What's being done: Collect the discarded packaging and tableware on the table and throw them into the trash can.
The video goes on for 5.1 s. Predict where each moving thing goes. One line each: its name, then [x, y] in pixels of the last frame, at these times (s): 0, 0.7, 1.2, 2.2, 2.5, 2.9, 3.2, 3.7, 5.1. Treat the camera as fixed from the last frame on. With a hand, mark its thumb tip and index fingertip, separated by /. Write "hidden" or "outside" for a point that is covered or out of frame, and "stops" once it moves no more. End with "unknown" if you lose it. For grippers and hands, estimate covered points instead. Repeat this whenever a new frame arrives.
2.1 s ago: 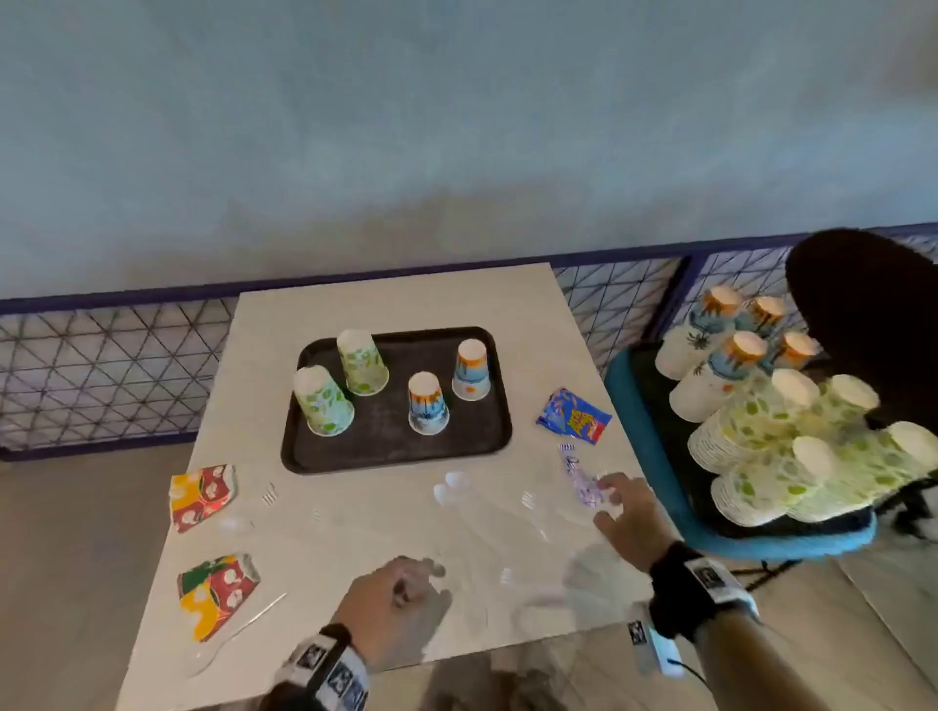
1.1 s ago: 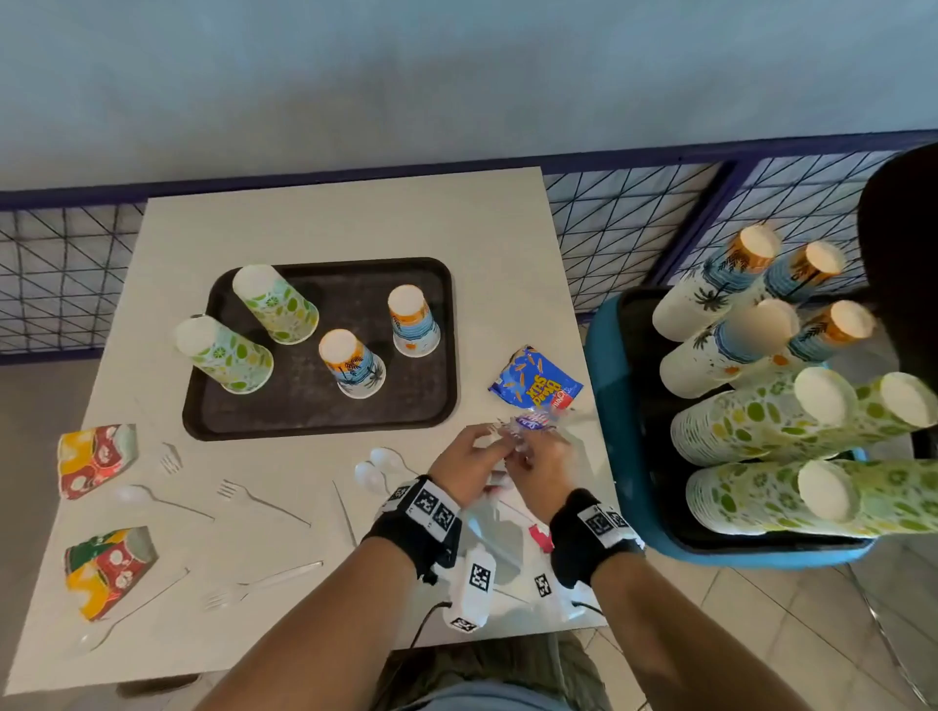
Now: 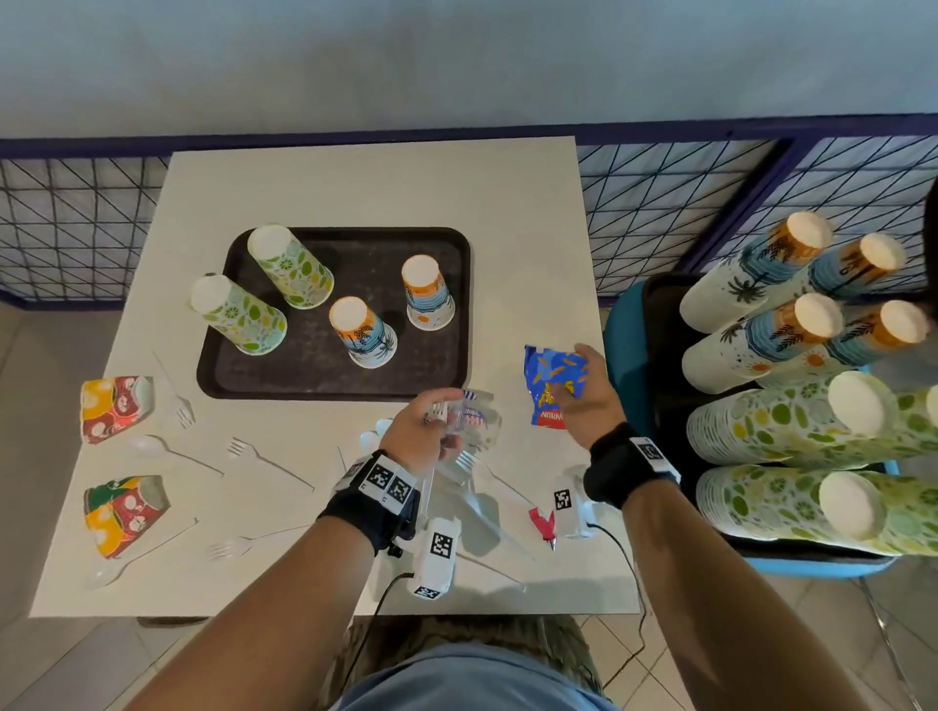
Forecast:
blue snack bag: [554, 384] [455, 475] [424, 500] [393, 531] [408, 524] [409, 532] [403, 533] [363, 566] [327, 540]
small red wrapper scrap: [542, 523] [542, 523] [556, 518] hidden hidden hidden [412, 507] [372, 543] hidden
white plastic fork: [491, 475] [491, 475] [491, 475] [491, 475] [491, 475] [491, 475] [491, 475] [491, 475] [355, 498]
left hand: [437, 429]/[463, 400] [457, 450]/[455, 460] [429, 473]/[428, 485] [400, 503]/[399, 503] [406, 492]/[414, 484] [405, 493]/[417, 483] [400, 501]/[401, 493] [359, 531]/[358, 533] [352, 517]/[351, 535]
right hand: [558, 389]/[576, 354] [535, 466]/[533, 428] [557, 528]/[557, 516] [475, 484]/[456, 493] [415, 492]/[412, 486] [410, 511]/[420, 500] [443, 477]/[451, 457] [482, 504]/[506, 478] [357, 545]/[373, 515]

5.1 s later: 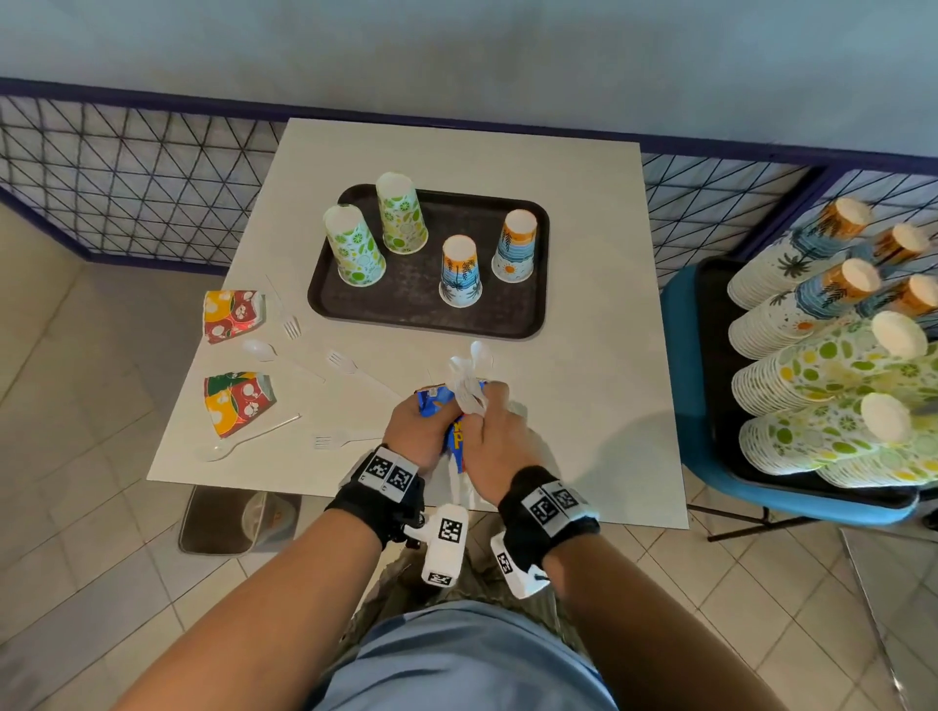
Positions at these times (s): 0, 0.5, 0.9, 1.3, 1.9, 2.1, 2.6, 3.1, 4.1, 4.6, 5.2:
blue snack bag: [444, 415] [435, 392] [428, 403] [383, 441] [373, 458] [372, 460] [369, 463] [375, 457] [310, 476] [86, 542] [149, 529]
white plastic spoon: [463, 368] [463, 368] [463, 368] [463, 368] [471, 382] [490, 381] [452, 428] [476, 447] [455, 384] [156, 448] [139, 504]
white plastic spoon: [482, 356] [482, 356] [482, 356] [482, 356] [476, 380] [494, 373] [456, 418] [479, 444] [454, 376] [157, 436] [141, 498]
white plastic fork: [466, 387] [444, 379] [394, 401] [366, 448] [355, 466] [354, 468] [353, 470] [358, 466] [299, 498] [71, 556] [91, 541]
white plastic fork: hidden hidden hidden [353, 408] [344, 418] [343, 420] [340, 421] [343, 418] [265, 462] [45, 512] [116, 528]
white plastic fork: hidden hidden hidden [430, 421] [430, 421] [430, 421] [430, 421] [430, 421] [443, 384] [43, 480] hidden
white plastic spoon: hidden hidden hidden [465, 465] [465, 465] [465, 465] [465, 465] [490, 456] [463, 391] [173, 453] hidden
left hand: [467, 397]/[460, 418] [465, 371]/[471, 390] [405, 373]/[411, 401] [368, 407]/[374, 424] [362, 421]/[368, 437] [361, 425]/[367, 444] [356, 425]/[362, 445] [360, 421]/[367, 438] [284, 442]/[295, 453] [62, 512]/[75, 530] [109, 522]/[129, 544]
right hand: [478, 413]/[487, 396] [460, 409]/[464, 402] [452, 395]/[442, 382] [492, 385]/[503, 369] [486, 401]/[494, 390] [504, 401]/[511, 390] [474, 440]/[457, 408] [514, 446]/[503, 437] [476, 391]/[479, 387] [176, 475]/[170, 488] [149, 532]/[161, 522]

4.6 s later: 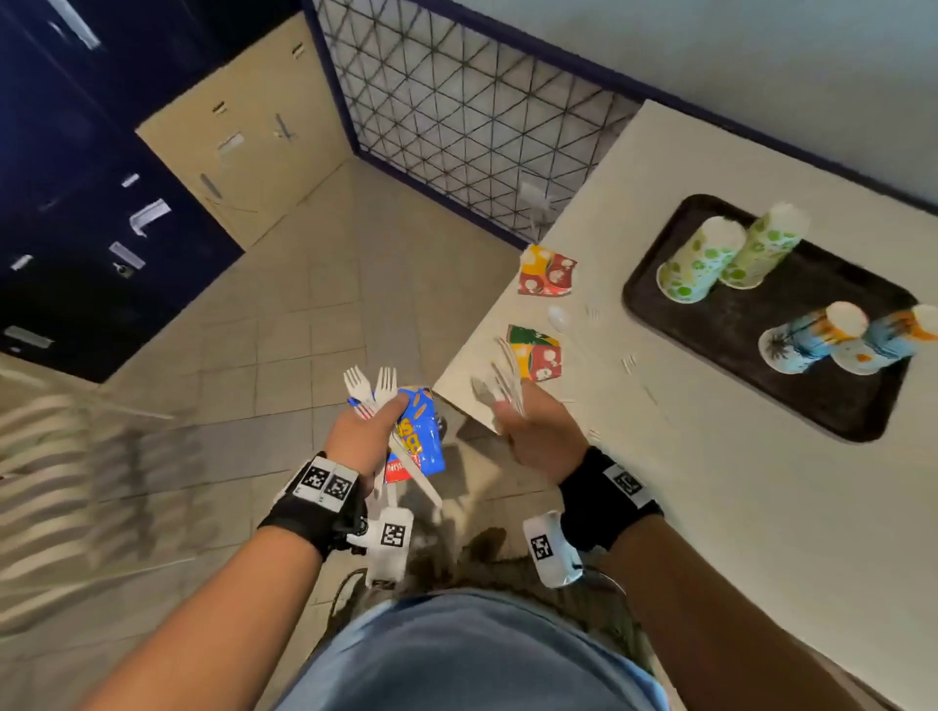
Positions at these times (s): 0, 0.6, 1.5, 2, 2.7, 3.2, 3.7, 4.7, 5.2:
blue snack bag: [415, 434] [376, 420] hidden hidden [411, 424] [411, 424] hidden hidden hidden
white plastic spoon: [523, 396] [523, 396] [523, 396] [523, 396] [539, 401] [552, 404] [591, 368] [545, 317] [516, 310]
white plastic fork: [606, 440] [606, 440] [606, 440] [606, 440] [606, 440] [663, 434] [633, 402] [570, 332] [547, 311]
white plastic fork: [639, 375] [639, 375] [639, 375] [639, 375] [639, 375] [639, 375] [639, 375] [557, 343] hidden
white plastic spoon: [501, 384] [364, 384] hidden hidden hidden hidden hidden hidden hidden
white plastic spoon: [507, 374] [382, 389] hidden hidden hidden hidden hidden hidden hidden
white plastic fork: [393, 437] [333, 404] hidden hidden hidden hidden hidden hidden hidden
white plastic fork: [385, 388] [345, 400] hidden hidden hidden hidden hidden hidden hidden
left hand: [403, 398]/[406, 417] [355, 398]/[354, 422] [379, 418]/[381, 423] [335, 385]/[341, 381] [515, 399]/[486, 376] [524, 410]/[529, 410] [567, 352]/[569, 355] [565, 308]/[581, 333] [542, 310]/[535, 333]
right hand: [506, 416]/[489, 422] [384, 425]/[390, 420] [402, 417]/[402, 416] [362, 396]/[360, 384] [623, 455]/[624, 429] [664, 443]/[664, 435] [664, 405]/[667, 398] [603, 343]/[585, 321] [595, 357]/[589, 340]

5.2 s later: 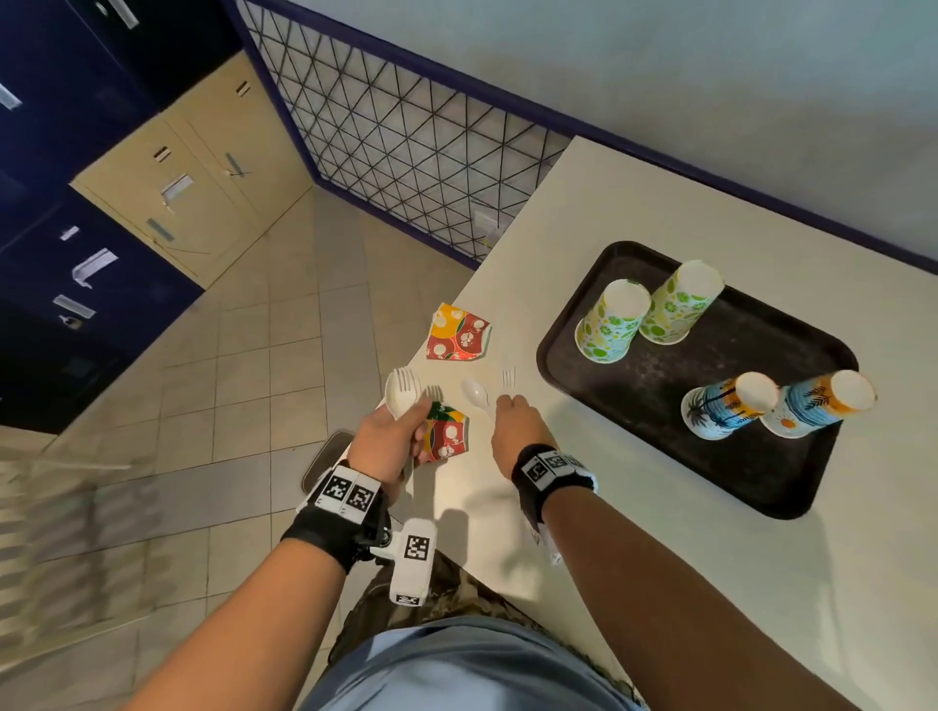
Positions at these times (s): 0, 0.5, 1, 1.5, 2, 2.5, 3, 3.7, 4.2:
flattened red and yellow paper cup: [457, 334] [457, 334] [457, 334] [457, 334] [457, 334] [458, 355] [444, 367] [470, 388] [412, 406]
flattened green, yellow and red paper cup: [443, 434] [443, 434] [443, 434] [441, 428] [413, 399] [394, 394] [426, 403] [475, 438] [404, 462]
white plastic spoon: [402, 396] [435, 359] [392, 369] [407, 396] [372, 376] [349, 371] [402, 351] [419, 380] [346, 407]
white plastic spoon: [478, 396] [441, 368] hidden hidden hidden hidden hidden hidden hidden
white plastic fork: [509, 377] hidden hidden hidden hidden hidden hidden [499, 351] [372, 383]
left hand: [427, 397]/[419, 423] [461, 359]/[463, 392] [429, 386]/[405, 389] [435, 421]/[415, 425] [399, 393]/[380, 376] [382, 386]/[375, 382] [432, 364]/[434, 388] [470, 382]/[471, 380] [394, 390]/[410, 395]
right hand: [505, 430]/[502, 409] [448, 410]/[457, 403] [499, 374]/[498, 356] [522, 423]/[510, 407] [487, 328]/[479, 335] [465, 352]/[474, 363] [464, 365]/[467, 379] [498, 371]/[491, 372] [401, 410]/[425, 397]

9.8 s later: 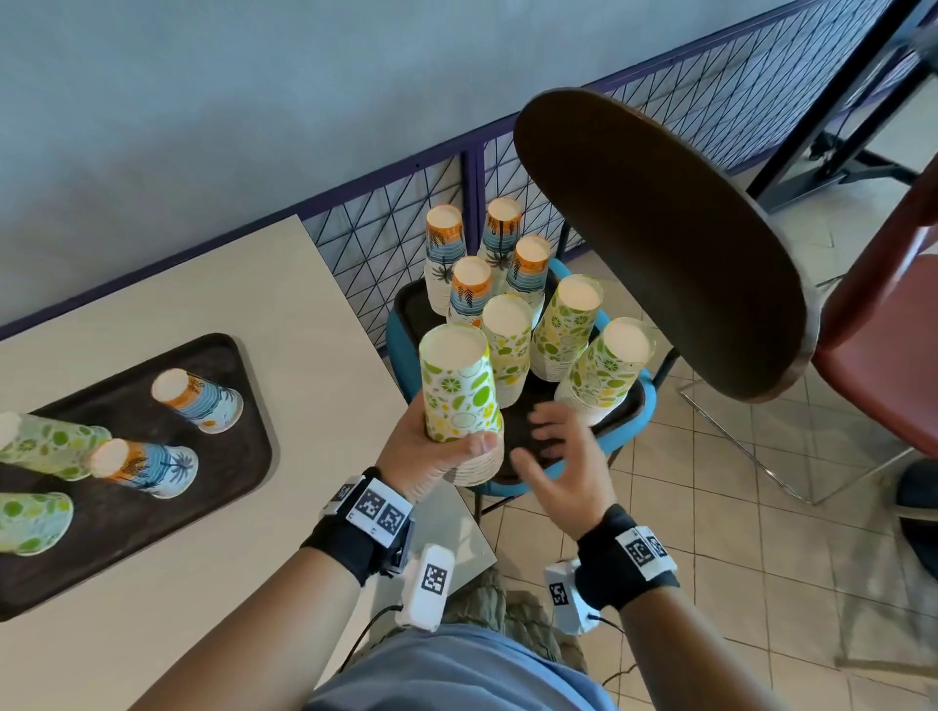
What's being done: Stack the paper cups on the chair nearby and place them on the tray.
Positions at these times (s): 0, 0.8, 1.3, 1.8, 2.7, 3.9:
stack of green leaf-patterned cups: [460, 399] [441, 405] [402, 409] [129, 531] outside outside
stack of green leaf-patterned cups: [605, 369] [583, 366] [591, 391] [297, 433] outside [9, 431]
left hand: [491, 440]/[475, 393] [473, 441]/[455, 397] [432, 444]/[418, 402] [147, 563]/[145, 515] outside outside
right hand: [516, 452]/[539, 409] [553, 390]/[600, 355] [547, 421]/[584, 385] [260, 516]/[276, 458] outside outside/[9, 430]

